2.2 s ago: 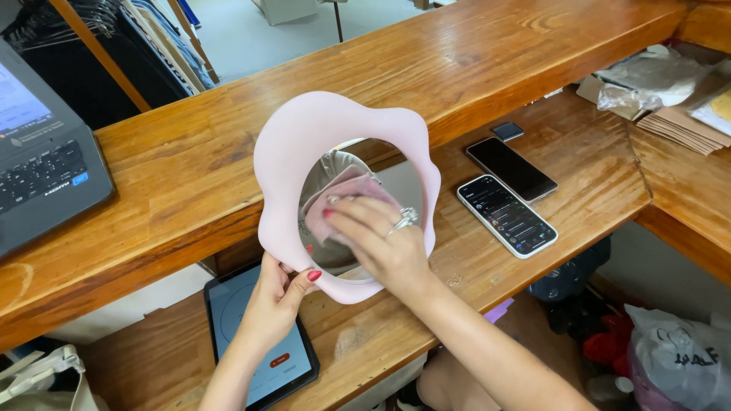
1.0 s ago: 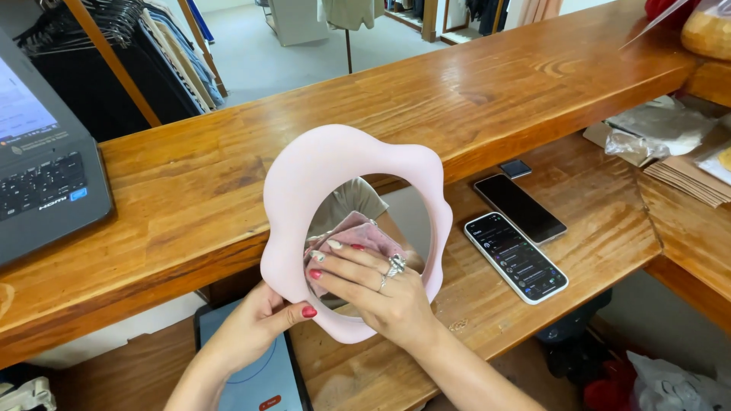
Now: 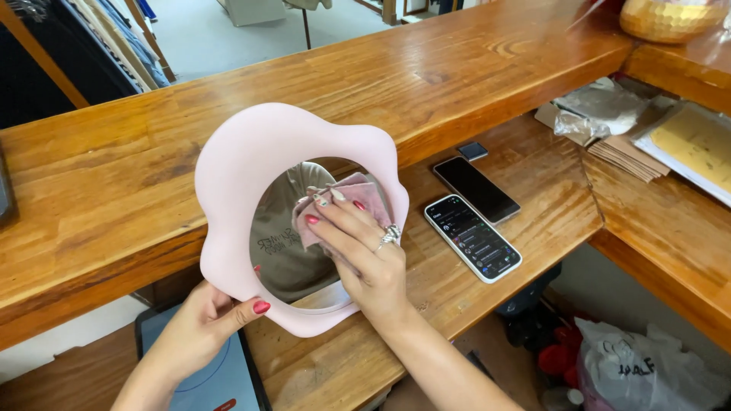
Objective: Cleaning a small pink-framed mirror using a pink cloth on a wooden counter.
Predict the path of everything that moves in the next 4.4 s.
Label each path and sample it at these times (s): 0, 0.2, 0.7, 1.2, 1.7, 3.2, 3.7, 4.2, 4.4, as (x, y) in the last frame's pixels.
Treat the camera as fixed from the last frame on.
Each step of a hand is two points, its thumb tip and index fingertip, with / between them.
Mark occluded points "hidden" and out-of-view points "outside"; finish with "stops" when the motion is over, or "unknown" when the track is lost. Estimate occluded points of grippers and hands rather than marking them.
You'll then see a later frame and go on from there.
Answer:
pink cloth: (345, 213) (305, 243) (326, 223) (341, 214) (320, 234) (311, 244) (319, 241) (328, 243) (357, 224)
left hand: (265, 301)/(272, 280) (266, 303)/(279, 279) (265, 303)/(275, 276) (266, 303)/(274, 294) (268, 303)/(279, 297) (265, 305)/(278, 283) (264, 302)/(274, 276) (264, 302)/(275, 280) (260, 303)/(263, 273)
right hand: (329, 239)/(315, 222) (285, 286)/(259, 272) (309, 249)/(295, 236) (325, 239)/(311, 223) (306, 263)/(284, 256) (292, 279)/(269, 273) (299, 281)/(275, 277) (307, 283)/(283, 277) (339, 250)/(326, 236)

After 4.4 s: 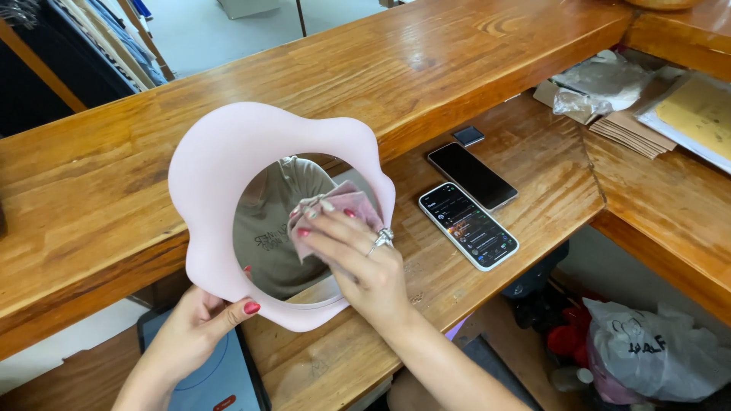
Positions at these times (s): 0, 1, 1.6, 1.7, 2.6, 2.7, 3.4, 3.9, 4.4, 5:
pink cloth: (337, 221) (331, 283) (313, 295) (330, 303) (269, 253) (281, 289) (267, 231) (355, 236) (320, 305) (347, 208)
left hand: (252, 303)/(256, 272) (259, 302)/(263, 294) (260, 302)/(270, 300) (259, 302)/(263, 295) (261, 298)/(266, 267) (263, 301)/(267, 269) (255, 308)/(265, 274) (259, 301)/(260, 284) stops
right hand: (320, 249)/(306, 236) (327, 308)/(309, 313) (303, 321)/(290, 310) (334, 333)/(311, 309) (264, 275)/(237, 267) (267, 310)/(249, 301) (258, 253)/(229, 252) (358, 258)/(339, 238) (328, 323)/(302, 312) (357, 215)/(346, 195)

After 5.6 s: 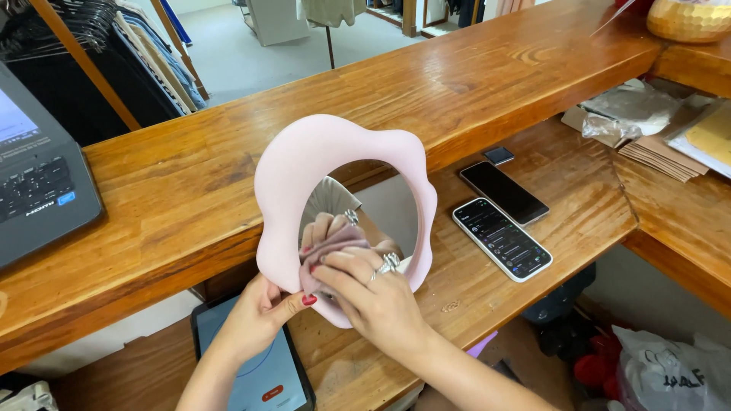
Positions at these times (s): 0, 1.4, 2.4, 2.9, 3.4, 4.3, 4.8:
pink cloth: (331, 263) (340, 286) (381, 292) (325, 230) (355, 210) (384, 209) (380, 212)
left hand: (314, 293)/(317, 255) (313, 294)/(314, 281) (309, 294)/(308, 276) (308, 296)/(309, 278) (310, 295)/(307, 285) stops
right hand: (326, 282)/(316, 270) (338, 297)/(330, 282) (386, 314)/(384, 295) (328, 244)/(326, 227) (328, 238)/(323, 214) (374, 232)/(363, 203) (370, 239)/(356, 214)

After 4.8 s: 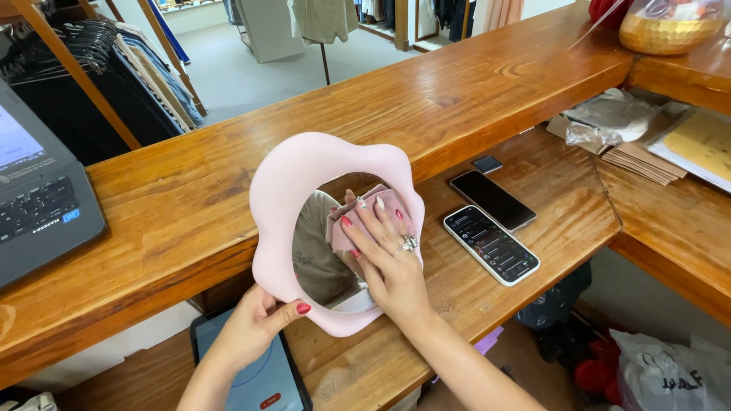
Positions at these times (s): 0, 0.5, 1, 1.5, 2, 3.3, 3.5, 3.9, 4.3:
pink cloth: (370, 221) (364, 227) (362, 227) (375, 237) (379, 249) (391, 251) (366, 283) (329, 243) (375, 212)
right hand: (362, 248)/(347, 224) (350, 257)/(337, 231) (348, 255)/(337, 230) (366, 265)/(353, 236) (375, 276)/(358, 252) (375, 285)/(386, 237) (346, 330)/(356, 273) (329, 276)/(302, 247) (381, 242)/(362, 207)

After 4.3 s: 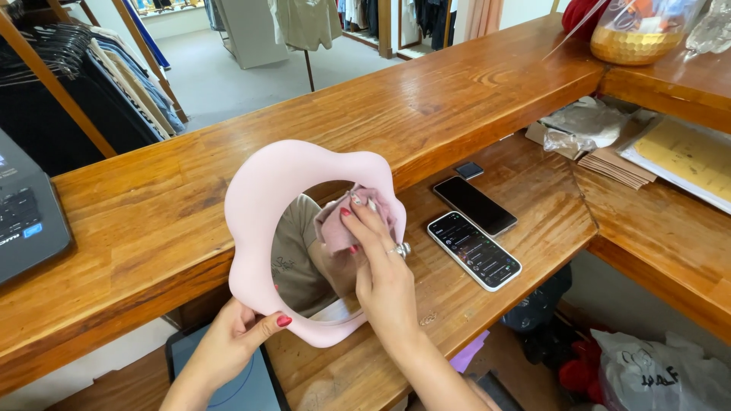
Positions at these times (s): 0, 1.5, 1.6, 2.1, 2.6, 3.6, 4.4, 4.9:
pink cloth: (359, 221) (333, 304) (348, 310) (335, 209) (321, 304) (320, 301) (321, 220) (357, 278)
right hand: (365, 252)/(345, 217) (342, 330)/(314, 309) (356, 334)/(335, 314) (342, 235)/(326, 203) (333, 326)/(310, 303) (328, 322)/(307, 305) (315, 249)/(303, 217) (364, 309)/(346, 275)

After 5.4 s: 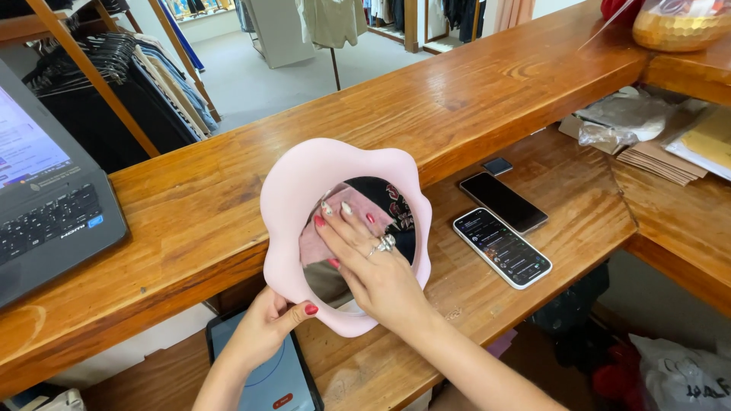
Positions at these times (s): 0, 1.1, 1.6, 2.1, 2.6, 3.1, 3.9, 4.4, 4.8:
pink cloth: (344, 228) (388, 244) (347, 258) (393, 248) (346, 255) (350, 242) (347, 273) (334, 255) (340, 250)
left hand: (315, 303)/(316, 293) (311, 303)/(314, 289) (316, 301)/(316, 263) (311, 304)/(312, 290) (316, 303)/(317, 264) (313, 304)/(315, 290) (317, 303)/(321, 281) (317, 305)/(321, 279) (318, 304)/(321, 288)
right hand: (342, 260)/(322, 228) (387, 279)/(382, 234) (337, 296)/(328, 252) (392, 283)/(386, 238) (352, 289)/(326, 251) (352, 267)/(327, 242) (370, 302)/(322, 282) (336, 274)/(308, 270) (353, 259)/(316, 264)

